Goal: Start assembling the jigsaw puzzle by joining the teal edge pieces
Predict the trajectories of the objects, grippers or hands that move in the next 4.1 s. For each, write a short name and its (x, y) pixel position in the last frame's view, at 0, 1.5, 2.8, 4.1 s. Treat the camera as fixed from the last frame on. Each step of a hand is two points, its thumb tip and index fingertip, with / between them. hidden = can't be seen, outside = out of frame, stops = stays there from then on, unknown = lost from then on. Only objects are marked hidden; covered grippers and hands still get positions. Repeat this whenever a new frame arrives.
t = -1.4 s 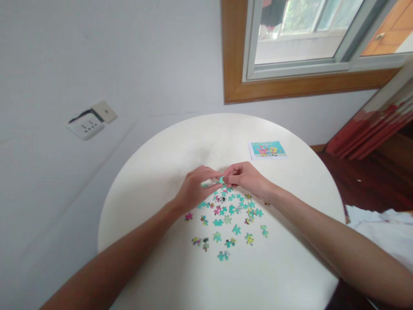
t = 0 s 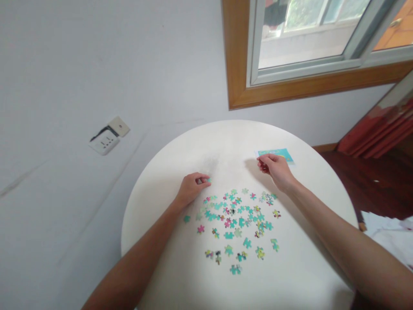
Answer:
right hand: (259, 158)/(258, 161) (264, 155)/(262, 158) (250, 237)/(245, 241) (251, 277)/(248, 289)

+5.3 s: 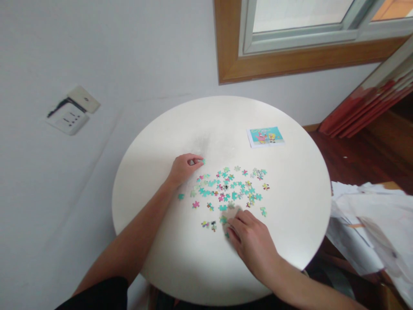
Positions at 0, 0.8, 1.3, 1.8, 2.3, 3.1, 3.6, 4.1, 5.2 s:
teal and light green puzzle piece: (223, 220) (222, 188) (221, 170) (210, 163) stops
right hand: (230, 228)/(228, 232) (231, 222)/(223, 222) (224, 172)/(219, 173) (214, 161)/(212, 163) (211, 162)/(211, 163) (222, 159)/(218, 161) (222, 169)/(215, 171) (222, 167)/(214, 169) (224, 163)/(215, 162)

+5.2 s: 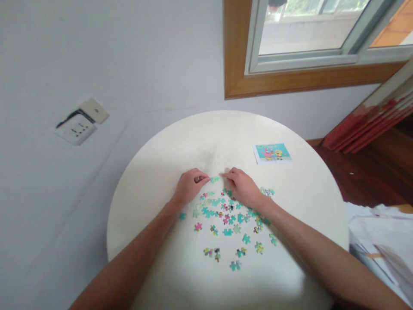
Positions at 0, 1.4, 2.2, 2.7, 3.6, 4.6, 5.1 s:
teal and light green puzzle piece: (217, 179) (214, 180) (234, 169) (227, 177) (223, 179) stops
left hand: (209, 179)/(209, 180) (210, 179)/(215, 178) (213, 182)/(216, 180) (215, 184)/(219, 184) stops
right hand: (231, 180)/(221, 179) (212, 195)/(210, 196) (235, 167)/(233, 168) (231, 174)/(230, 178) (228, 178)/(225, 181) stops

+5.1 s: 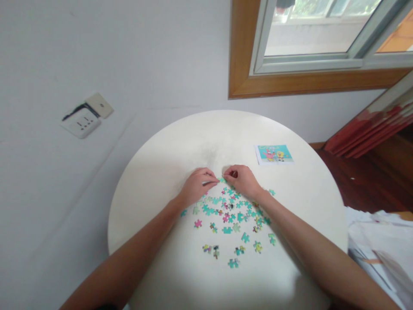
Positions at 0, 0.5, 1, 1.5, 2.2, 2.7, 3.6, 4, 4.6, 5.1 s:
left hand: (216, 183)/(220, 183) (216, 183)/(220, 183) (216, 183)/(219, 181) (215, 182)/(217, 181) (213, 182)/(214, 178) (215, 182)/(215, 180) (214, 179)/(215, 177) (213, 177)/(215, 176) (213, 178)/(214, 177) (215, 179)/(220, 177)
right hand: (226, 177)/(225, 179) (225, 182)/(222, 179) (228, 178)/(227, 178) (228, 180)/(227, 180) (232, 178)/(230, 180) (228, 180)/(226, 179) (227, 178)/(225, 176) (231, 174)/(226, 174) (246, 167)/(243, 168) (236, 185)/(234, 186)

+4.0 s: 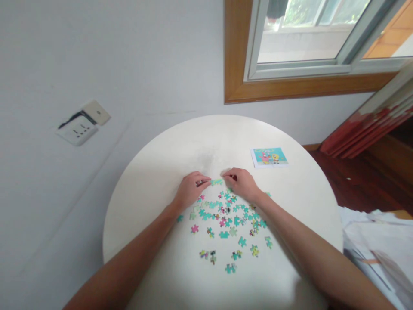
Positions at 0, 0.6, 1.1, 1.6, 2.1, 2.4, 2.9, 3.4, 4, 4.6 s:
teal and light green puzzle piece: (230, 191) (230, 191) (229, 188) (228, 185) (228, 182) (230, 180) (224, 183) stops
left hand: (210, 182)/(211, 181) (210, 182)/(211, 181) (211, 183)/(217, 181) (213, 188)/(222, 184) (214, 189)/(223, 186) (216, 193)/(224, 188) (217, 192)/(224, 188) (216, 193)/(225, 189) (210, 185)/(212, 180) (212, 188)/(212, 185)
right hand: (227, 177)/(222, 178) (242, 170)/(239, 171) (232, 189)/(231, 190) (233, 190)/(230, 190) (233, 182)/(229, 182) (234, 179)/(230, 181) (228, 182)/(225, 184) (228, 182)/(226, 184) (237, 178)/(235, 180) (231, 185)/(232, 185)

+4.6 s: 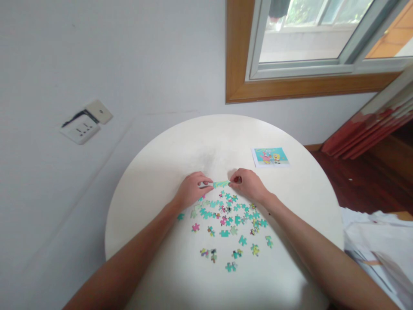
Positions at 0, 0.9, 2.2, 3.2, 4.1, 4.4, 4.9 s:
teal puzzle piece with yellow marks: (269, 241) (269, 241) (269, 241) (271, 242) (232, 182) (230, 183) (235, 179)
left hand: (213, 187)/(213, 184) (211, 184)/(211, 182) (211, 185)/(210, 180) (211, 184)/(211, 180) (216, 192)/(226, 188) stops
right hand: (232, 184)/(232, 184) (228, 181)/(227, 181) (250, 164)/(249, 166) (276, 249)/(271, 244) (234, 181)/(232, 183) (233, 181)/(230, 183) (237, 177)/(236, 178)

